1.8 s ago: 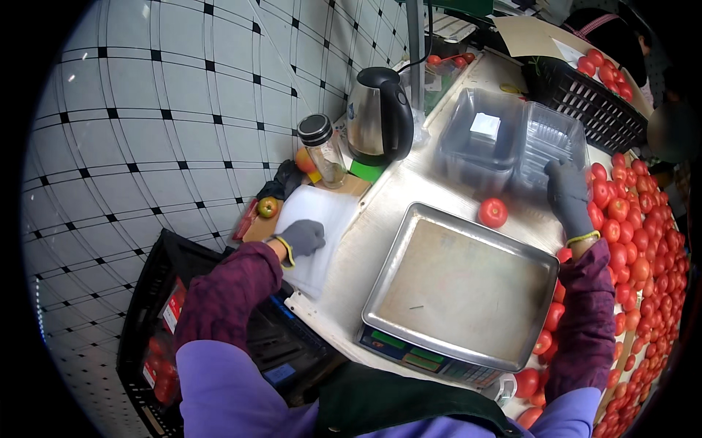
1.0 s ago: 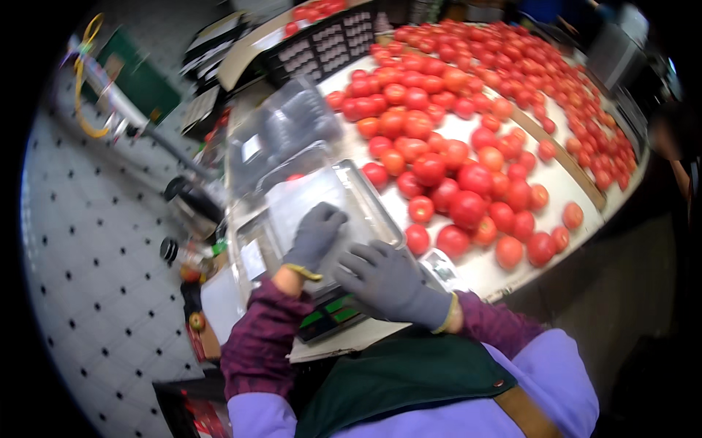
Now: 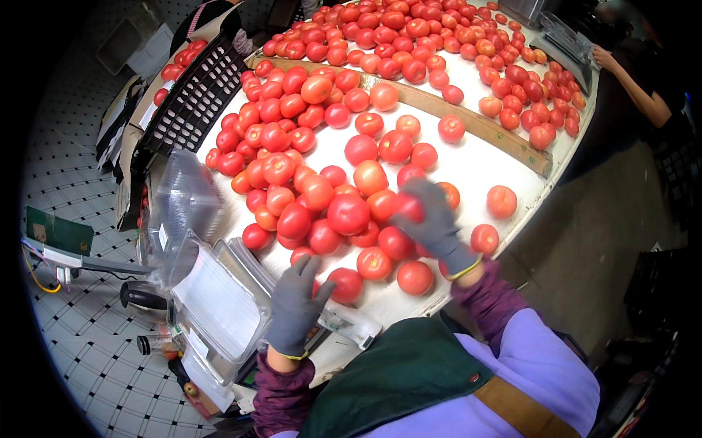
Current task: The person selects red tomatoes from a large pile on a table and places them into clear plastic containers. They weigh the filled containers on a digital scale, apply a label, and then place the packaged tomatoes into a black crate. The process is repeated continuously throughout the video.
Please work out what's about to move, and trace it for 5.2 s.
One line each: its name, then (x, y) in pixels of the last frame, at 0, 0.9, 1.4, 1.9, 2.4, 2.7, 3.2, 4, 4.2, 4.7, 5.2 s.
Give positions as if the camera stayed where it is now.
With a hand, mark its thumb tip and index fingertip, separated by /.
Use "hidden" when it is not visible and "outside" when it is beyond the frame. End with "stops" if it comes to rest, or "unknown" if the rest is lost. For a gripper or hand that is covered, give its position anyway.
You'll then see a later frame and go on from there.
red tomato: hidden hidden (324, 264) (229, 343) (232, 333) (238, 336) stops
red tomato: hidden hidden (340, 99) (219, 306) (252, 315) stops
red tomato: hidden hidden hidden hidden hidden hidden (319, 237) (215, 315) (220, 317) (214, 314) (214, 314)
red tomato: hidden hidden (358, 100) (358, 100) (358, 100) (358, 100) (359, 101) (225, 295) stops
left hand: (333, 288)/(319, 259) (352, 216)/(338, 197) (295, 252)/(316, 236) (238, 338)/(211, 325) (256, 321)/(240, 308) (307, 247)/(306, 235) (292, 234)/(314, 221) (226, 322)/(208, 312) (232, 323)/(211, 310) (295, 243)/(278, 220) (313, 222)/(299, 207)
right hand: (394, 219)/(404, 192) (345, 135)/(351, 117) (334, 130)/(335, 113) (239, 321)/(207, 294) (304, 154)/(297, 143) (312, 157)/(303, 138) (356, 113)/(360, 94) (245, 302)/(233, 286) (271, 210)/(272, 201) (316, 129)/(329, 111) (303, 124)/(296, 113)

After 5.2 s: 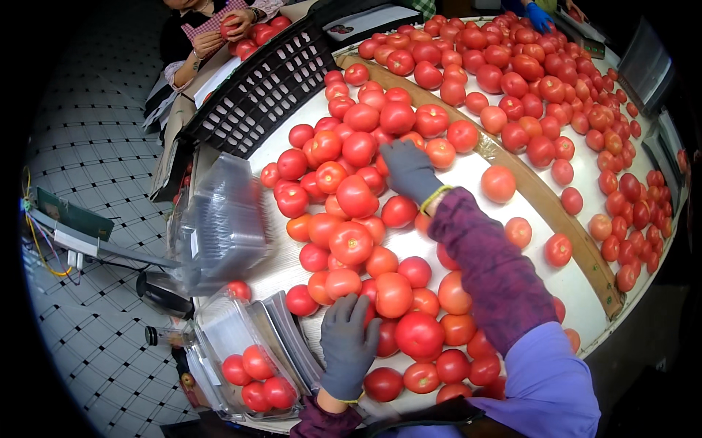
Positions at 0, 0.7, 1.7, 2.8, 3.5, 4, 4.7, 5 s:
clear plastic clamshell container: (236, 361) (236, 361) (236, 361) (236, 361) (257, 341) (258, 345) (282, 360) (280, 353)
red tomato: hidden (371, 355) (373, 379) (260, 332) stops
red tomato: (386, 162) (359, 149) (384, 241) (276, 379) stops
left hand: (374, 321)/(364, 300) (361, 354)/(369, 329) (350, 398)/(367, 358) (215, 413)/(226, 401) (256, 385)/(245, 364) (260, 391)/(248, 369) (242, 402)/(224, 386) (269, 420)/(266, 411)
right hand: (392, 171)/(387, 154) (357, 162)/(371, 149) (390, 207)/(379, 210) (323, 393)/(325, 388) (303, 386)/(310, 389) (284, 353)/(302, 360) (326, 357)/(331, 364) (392, 410)/(397, 404)

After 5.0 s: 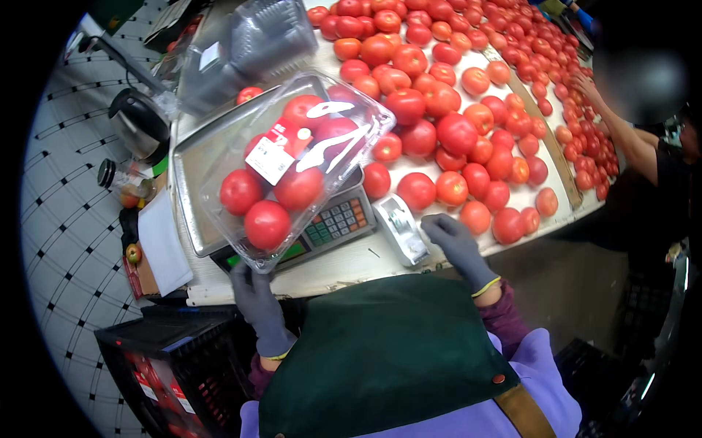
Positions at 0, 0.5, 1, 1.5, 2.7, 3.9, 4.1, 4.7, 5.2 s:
clear plastic clamshell container: (291, 166) (285, 163) (285, 163) (294, 157) (311, 125) outside stops
black plastic crate: (170, 372) (170, 372) (170, 372) (170, 372) (170, 372) (170, 372) (209, 416) (214, 436) outside
left hand: (260, 266)/(255, 255) (403, 281)/(404, 284) (429, 268)/(437, 278) (267, 171)/(239, 142) (224, 205)/(216, 183) outside outside outside outside
right hand: (426, 223)/(424, 225) (456, 296)/(454, 294) (471, 319)/(477, 324) (387, 248)/(395, 256) (351, 66)/(338, 69) (118, 330)/(103, 318) (129, 330)/(123, 329) (218, 424)/(218, 421) unknown

